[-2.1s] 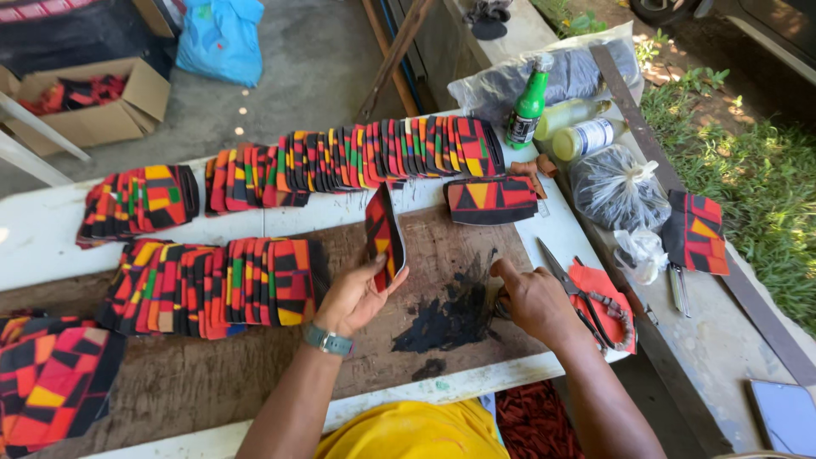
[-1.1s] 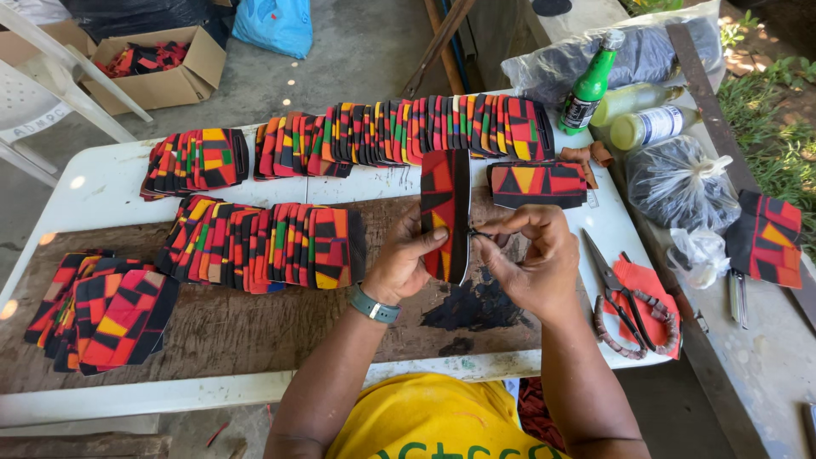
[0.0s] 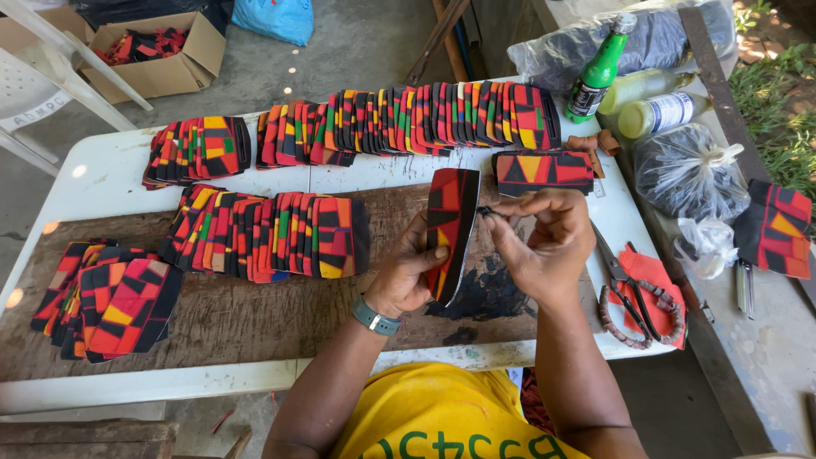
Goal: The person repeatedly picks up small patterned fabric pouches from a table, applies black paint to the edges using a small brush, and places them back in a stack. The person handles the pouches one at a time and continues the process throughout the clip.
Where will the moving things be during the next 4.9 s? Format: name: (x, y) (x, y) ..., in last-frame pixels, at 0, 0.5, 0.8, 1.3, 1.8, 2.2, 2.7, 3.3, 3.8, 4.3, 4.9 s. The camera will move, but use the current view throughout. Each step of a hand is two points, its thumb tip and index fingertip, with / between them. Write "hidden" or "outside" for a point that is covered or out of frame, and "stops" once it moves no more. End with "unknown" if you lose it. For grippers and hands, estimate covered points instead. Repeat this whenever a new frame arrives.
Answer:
red patterned fabric pouch: (451, 233) (453, 241) (447, 247) (445, 255) (448, 251) (438, 227) (423, 201) (424, 201) (416, 200) (421, 207) (422, 209)
small black-tipped paint brush: (488, 212) (488, 210) (499, 191) (493, 200) (491, 206) (469, 238) (460, 265) (469, 261) (462, 282) (463, 268) (465, 260)
left hand: (446, 249)/(449, 210) (446, 256)/(450, 218) (439, 265)/(444, 221) (437, 273)/(448, 228) (440, 269)/(446, 230) (438, 243)/(436, 213) (428, 220)/(415, 193) (428, 222)/(417, 192) (421, 221)/(410, 194) (427, 227)/(418, 197) (423, 229)/(417, 195)
right hand: (493, 221)/(531, 204) (492, 219)/(527, 206) (504, 192)/(539, 182) (498, 204)/(535, 187) (496, 214)/(531, 201) (472, 245)/(498, 234) (461, 270)/(488, 267) (473, 271)/(504, 257) (468, 291)/(494, 281) (466, 272)/(493, 268) (469, 268)/(494, 265)

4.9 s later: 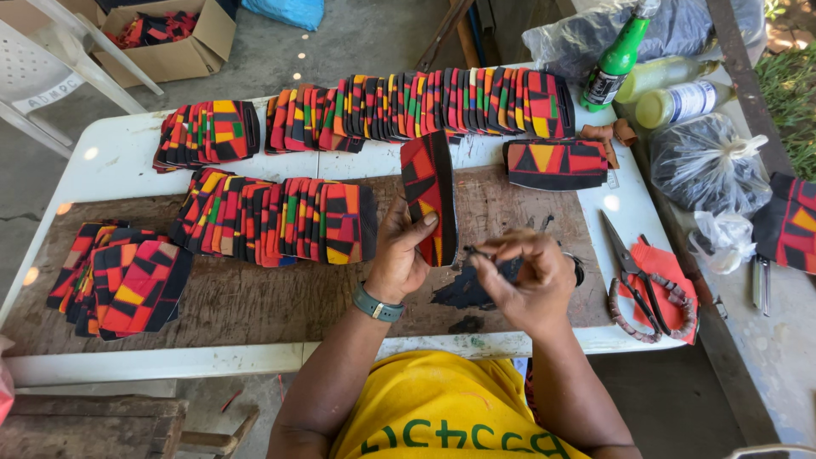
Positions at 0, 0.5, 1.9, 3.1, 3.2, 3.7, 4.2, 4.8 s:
red patterned fabric pouch: (430, 198) (435, 205) (435, 205) (430, 214) (437, 219) (446, 239) (444, 252) (356, 221)
small black-tipped paint brush: (473, 250) (464, 261) (470, 227) (462, 271) (466, 263) (487, 231) (485, 211) (502, 282)
left hand: (431, 218)/(425, 184) (435, 225)/(431, 192) (435, 224)/(432, 195) (431, 233)/(427, 198) (434, 237)/(431, 202) (438, 256)/(437, 216) (436, 271)/(440, 222) (359, 234)/(341, 204)
right hand: (477, 258)/(502, 255) (465, 269)/(494, 261) (472, 233)/(501, 219) (463, 278)/(493, 271) (466, 273)/(495, 266) (490, 242)/(523, 235) (489, 216)/(520, 214) (501, 286)/(523, 272)

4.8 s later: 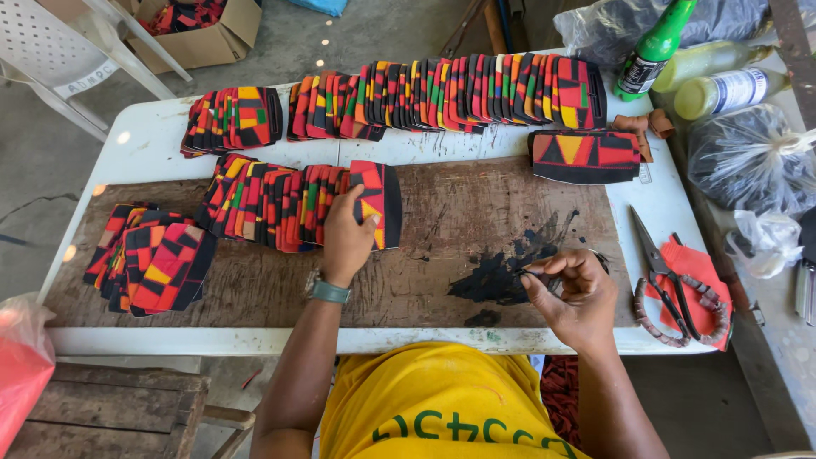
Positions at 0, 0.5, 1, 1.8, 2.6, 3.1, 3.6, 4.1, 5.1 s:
red patterned fabric pouch: (584, 154) (611, 135) (621, 147) (443, 187) (485, 191) (471, 189) (464, 199) (468, 231) (458, 243)
small black-tipped paint brush: (524, 272) (541, 288) (550, 293) hidden (532, 236) (505, 216) (496, 253) (502, 218) (494, 213)
left hand: (379, 217)/(362, 187) (553, 176)/(555, 135) (575, 171)/(566, 141) (428, 197)/(427, 187) (473, 199)/(475, 171) (467, 194)/(468, 165) (462, 200)/(464, 167) (462, 230)/(472, 191) (450, 243)/(465, 204)
right hand: (524, 275)/(548, 262) (538, 292)/(562, 284) (551, 297)/(575, 290) (594, 255)/(599, 247) (541, 247)/(573, 233) (509, 225)/(544, 213) (501, 266)/(535, 260) (503, 227)/(537, 224) (499, 215)/(529, 209)

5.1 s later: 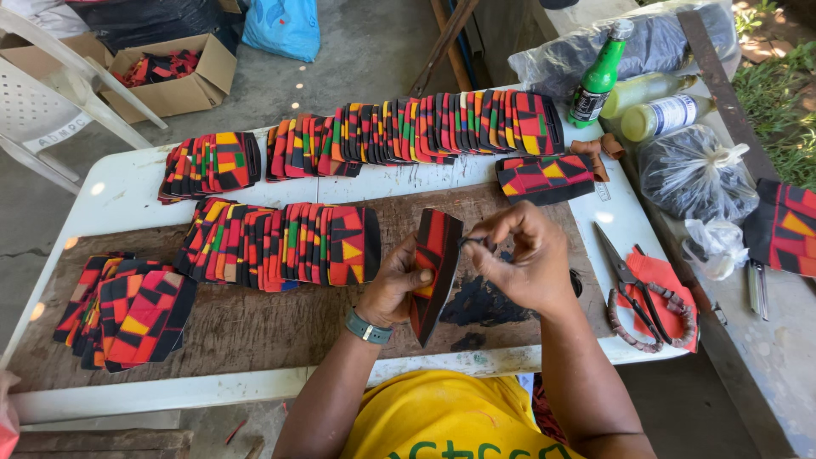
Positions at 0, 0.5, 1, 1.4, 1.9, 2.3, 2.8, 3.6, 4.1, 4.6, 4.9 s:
red patterned fabric pouch: (436, 272) (443, 274) (437, 256) (430, 234) (426, 243) (421, 226) (425, 226) (442, 254) (455, 270) (453, 275) (448, 269)
small black-tipped paint brush: (469, 241) (488, 220) (471, 235) (454, 266) (455, 260) (461, 286) (455, 294) (472, 275) (488, 260) (501, 218) (476, 271)
left hand: (431, 274)/(442, 235) (437, 274)/(446, 234) (434, 257)/(437, 229) (428, 237)/(426, 211) (425, 246)/(423, 213) (419, 231)/(414, 203) (424, 230)/(420, 204) (439, 256)/(441, 221) (449, 273)/(455, 229) (447, 277)/(457, 236) (442, 270)/(450, 230)
right hand: (474, 243)/(501, 235) (489, 227)/(520, 216) (474, 242)/(505, 234) (458, 272)/(485, 270) (461, 266)/(488, 266) (463, 293)/(493, 291) (454, 294)/(483, 299) (472, 284)/(507, 281) (488, 268)/(525, 266) (510, 226)/(550, 225) (482, 280)/(519, 278)

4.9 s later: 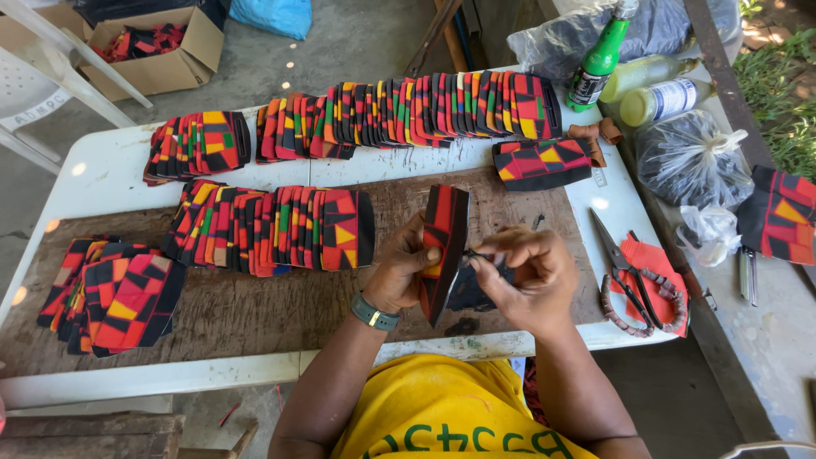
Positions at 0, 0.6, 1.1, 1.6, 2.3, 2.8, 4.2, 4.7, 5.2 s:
red patterned fabric pouch: (444, 251) (421, 218) (428, 221) (442, 252) (352, 203) (351, 218) (373, 205) stops
red patterned fabric pouch: (542, 162) (542, 162) (542, 162) (542, 162) (542, 162) (542, 162) (542, 162) (570, 159) (466, 161)
small black-tipped paint brush: (473, 254) (463, 259) (454, 275) (474, 241) (494, 271) (494, 280) (468, 194) (606, 228) (559, 251)
left hand: (438, 252)/(447, 211) (421, 220)/(424, 193) (426, 222)/(425, 194) (438, 252)/(443, 213) (350, 214)/(329, 169) (354, 228)/(333, 193) (489, 193)/(484, 197) (547, 179)/(532, 149) (460, 187)/(459, 165)
right hand: (479, 263)/(516, 261) (469, 270)/(502, 260) (454, 280)/(488, 277) (475, 250)/(509, 246) (498, 281)/(516, 271) (498, 290)/(514, 279) (471, 203)/(481, 189) (611, 235)/(633, 221) (559, 257)/(569, 238)

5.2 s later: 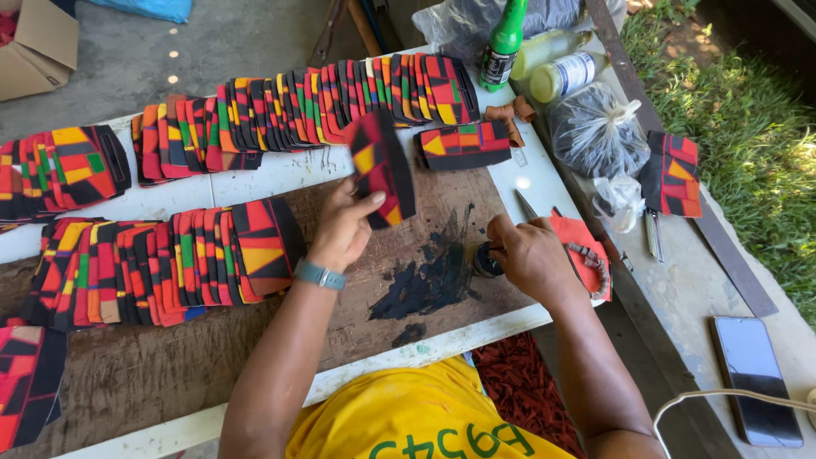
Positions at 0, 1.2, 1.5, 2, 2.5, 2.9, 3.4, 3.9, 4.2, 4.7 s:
red patterned fabric pouch: (380, 168) (433, 212) (429, 226) (420, 245) (414, 264) (402, 276) (383, 289) (400, 228) (424, 229) (409, 256)
small black-tipped paint brush: (490, 246) (511, 240) (514, 238) (513, 236) (512, 236) (511, 236) (510, 235) (516, 233) stops
left hand: (381, 193)/(376, 168) (423, 240)/(420, 197) (415, 254)/(412, 210) (404, 272)/(401, 231) (392, 288)/(399, 246) (378, 292)/(392, 253) (358, 299)/(381, 268) (389, 252)/(381, 200) (408, 250)/(414, 216) (384, 271)/(401, 233)
right hand: (491, 252)/(498, 233) (515, 242)/(532, 225) (516, 242)/(537, 222) (517, 240)/(538, 220) (516, 241)/(536, 222) (515, 240)/(536, 223) (513, 239)/(536, 223) (520, 238)/(541, 224) (523, 238)/(549, 224) (525, 238)/(552, 224)

